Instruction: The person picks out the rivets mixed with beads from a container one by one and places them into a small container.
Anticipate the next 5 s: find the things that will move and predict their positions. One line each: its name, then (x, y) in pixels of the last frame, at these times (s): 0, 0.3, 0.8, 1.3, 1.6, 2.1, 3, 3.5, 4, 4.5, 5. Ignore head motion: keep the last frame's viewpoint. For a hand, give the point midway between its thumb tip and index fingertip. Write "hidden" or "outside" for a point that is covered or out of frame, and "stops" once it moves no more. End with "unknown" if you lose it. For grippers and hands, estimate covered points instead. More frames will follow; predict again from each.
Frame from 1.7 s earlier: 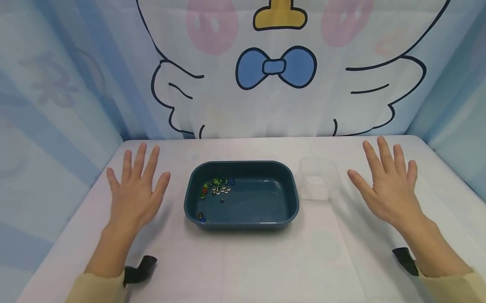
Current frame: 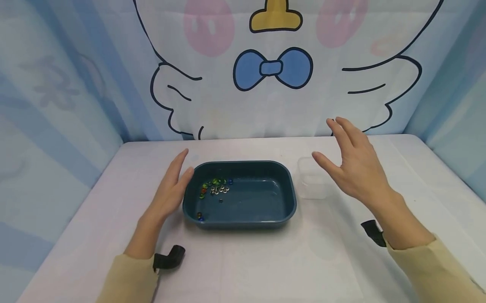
left hand: (192, 157) (195, 158) (196, 160) (198, 162) (199, 163) (200, 165) (201, 167) unknown

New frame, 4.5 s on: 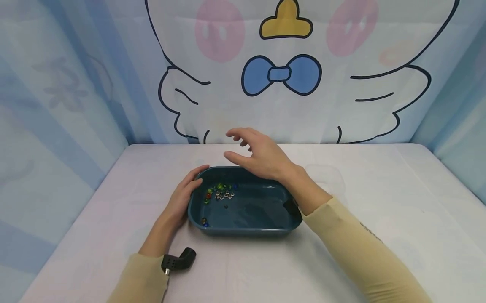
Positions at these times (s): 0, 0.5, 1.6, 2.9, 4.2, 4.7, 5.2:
right hand: (229, 145) (225, 154) (221, 180) (224, 197) (227, 206) (231, 207) (233, 209)

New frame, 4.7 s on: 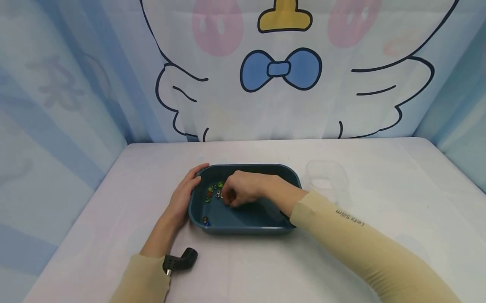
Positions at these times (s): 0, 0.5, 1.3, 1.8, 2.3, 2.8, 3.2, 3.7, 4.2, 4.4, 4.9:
small silver rivet: hidden hidden hidden (229, 194) (235, 177) (246, 168) (254, 167) (282, 164) (301, 165) (310, 165) (325, 173)
right hand: (231, 206) (233, 207) (231, 199) (230, 191) (237, 176) (250, 169) (259, 168) (286, 164) (304, 166) (312, 166) (327, 172)

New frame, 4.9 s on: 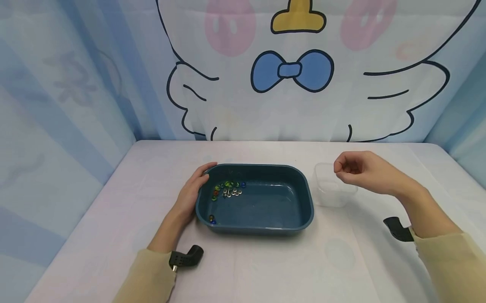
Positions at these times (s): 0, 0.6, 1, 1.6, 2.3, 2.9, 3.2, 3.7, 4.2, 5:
small silver rivet: (336, 175) (337, 178) (326, 197) (326, 197) (326, 197) (326, 197) (326, 197) (326, 197) hidden hidden
right hand: (337, 175) (337, 177) (334, 175) (330, 168) (315, 159) (301, 154) (295, 151) (283, 147) (270, 147) (250, 154)

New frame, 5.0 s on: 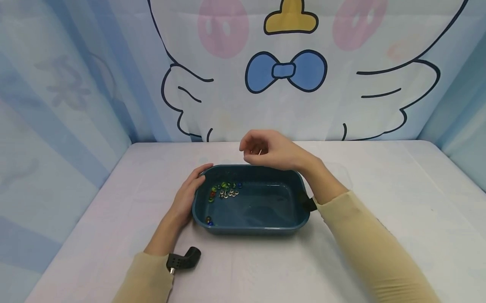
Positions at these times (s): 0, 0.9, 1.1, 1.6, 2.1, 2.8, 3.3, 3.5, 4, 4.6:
right hand: (245, 155) (236, 166) (235, 168) (236, 173) (238, 178) (239, 187) (238, 190) (238, 191) (238, 193) (241, 196)

